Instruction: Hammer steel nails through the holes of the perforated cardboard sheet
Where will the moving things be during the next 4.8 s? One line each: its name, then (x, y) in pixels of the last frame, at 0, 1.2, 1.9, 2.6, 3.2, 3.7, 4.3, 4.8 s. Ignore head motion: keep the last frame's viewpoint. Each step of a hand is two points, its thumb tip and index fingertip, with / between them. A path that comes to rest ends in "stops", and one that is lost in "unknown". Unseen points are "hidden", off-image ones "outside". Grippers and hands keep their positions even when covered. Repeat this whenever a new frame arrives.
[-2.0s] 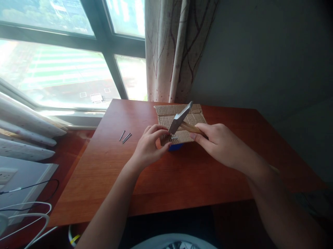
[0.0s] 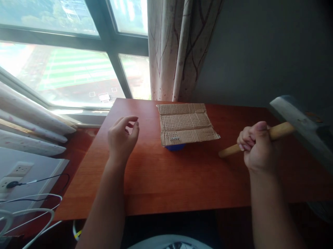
hammer with wooden handle: (276, 131) (279, 139) (276, 138) (276, 139) (276, 139) (276, 139) (225, 135) (196, 127)
steel nail: hidden (124, 133) (168, 133) (169, 135) stops
left hand: (137, 124)/(138, 120) (128, 134)/(125, 134) (168, 137)/(167, 134) (167, 137)/(168, 135) (168, 138)/(168, 136) stops
right hand: (258, 121)/(257, 142) (264, 127)/(261, 149) (258, 127)/(257, 148) (260, 127)/(258, 148) (258, 126)/(258, 149) (258, 127)/(257, 148) (211, 140)/(215, 145) (188, 133)/(204, 142)

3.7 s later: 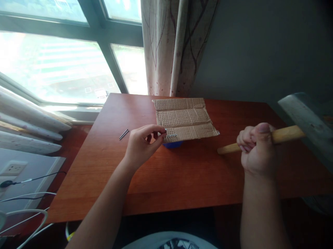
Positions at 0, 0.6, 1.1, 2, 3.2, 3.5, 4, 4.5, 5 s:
hammer with wooden handle: (279, 136) (224, 132) (193, 124) (193, 127) (192, 127) (191, 127) (190, 128) (188, 128) (187, 130)
left hand: (162, 136)/(165, 134) (162, 136)/(165, 135) (162, 136)/(166, 135) (163, 136)/(166, 135) (166, 133)/(160, 145) stops
right hand: (260, 123)/(258, 146) (210, 137)/(213, 142) (185, 130)/(202, 140) (186, 131)/(200, 140) (186, 132)/(200, 141) (186, 131)/(200, 140) (185, 132)/(199, 142) (183, 133)/(196, 142) (182, 134)/(194, 142)

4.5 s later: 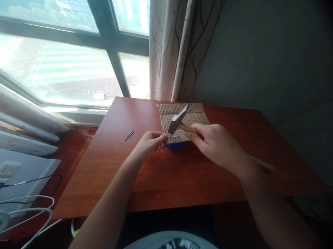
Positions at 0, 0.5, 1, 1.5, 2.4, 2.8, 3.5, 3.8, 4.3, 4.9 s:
hammer with wooden handle: (191, 129) (190, 131) (188, 135) (202, 129) (263, 126) (262, 128) (264, 131) stops
steel nail: (129, 135) (129, 135) (129, 135) (129, 135) (129, 135) (129, 135) (129, 132) (133, 123) (166, 130) (168, 132)
left hand: (171, 136)/(165, 146) (170, 136)/(165, 146) (170, 135)/(165, 145) (171, 135)/(165, 146) (140, 125)/(138, 128) (130, 134)/(127, 134) (128, 134)/(127, 134) (137, 125)/(134, 122) (167, 134)/(165, 132) (167, 135)/(167, 134)
right hand: (188, 133)/(198, 142) (186, 135)/(197, 142) (186, 138)/(193, 145) (193, 133)/(201, 140) (248, 118)/(246, 136) (245, 120)/(245, 139) (248, 122)/(249, 139) stops

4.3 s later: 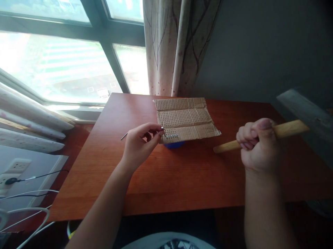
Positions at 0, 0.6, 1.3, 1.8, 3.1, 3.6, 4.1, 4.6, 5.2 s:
hammer with wooden handle: (281, 131) (282, 130) (280, 131) (216, 130) (190, 126) stops
steel nail: (162, 129) (164, 131) (165, 133) stops
left hand: (163, 134)/(162, 131) (163, 135)/(163, 133) (162, 136)/(164, 135) (162, 137)/(165, 135) (160, 131)/(159, 133) (164, 134)/(159, 144) (165, 135)/(167, 136) stops
right hand: (259, 120)/(258, 141) (259, 120)/(259, 140) (259, 120)/(257, 140) (199, 132)/(204, 136) (184, 131)/(198, 140) stops

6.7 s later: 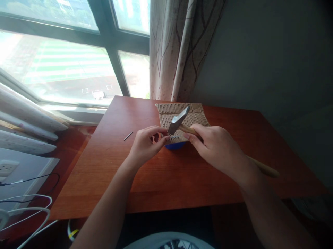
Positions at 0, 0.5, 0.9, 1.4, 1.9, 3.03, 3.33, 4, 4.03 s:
hammer with wooden handle: (190, 131) (192, 127) (188, 132) (186, 133) (186, 133) (189, 132) (242, 123) (274, 130) (274, 130)
left hand: (167, 137)/(168, 135) (166, 134)/(162, 145) (166, 134)/(162, 146) (167, 134)/(161, 146) (167, 133)/(161, 146) (167, 134)/(161, 146) (153, 128)/(153, 136) (129, 139)/(129, 139) (129, 139)/(129, 139)
right hand: (187, 135)/(198, 143) (187, 132)/(198, 141) (186, 135)/(195, 143) (184, 137)/(193, 144) (182, 137)/(191, 144) (184, 136)/(193, 143) (223, 119)/(223, 126) (258, 119)/(254, 134) (258, 119)/(254, 135)

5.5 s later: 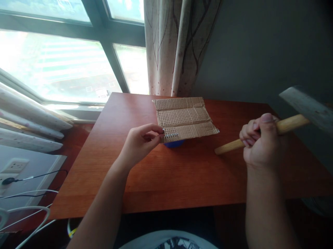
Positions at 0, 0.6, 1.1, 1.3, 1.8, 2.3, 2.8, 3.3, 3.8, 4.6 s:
hammer with wooden handle: (282, 127) (220, 124) (189, 122) (186, 126) stops
right hand: (262, 114)/(259, 132) (207, 128)/(211, 132) (182, 127)/(199, 137) (181, 131)/(196, 140) (180, 131)/(192, 141) (181, 131)/(194, 141) (180, 132)/(192, 141) stops

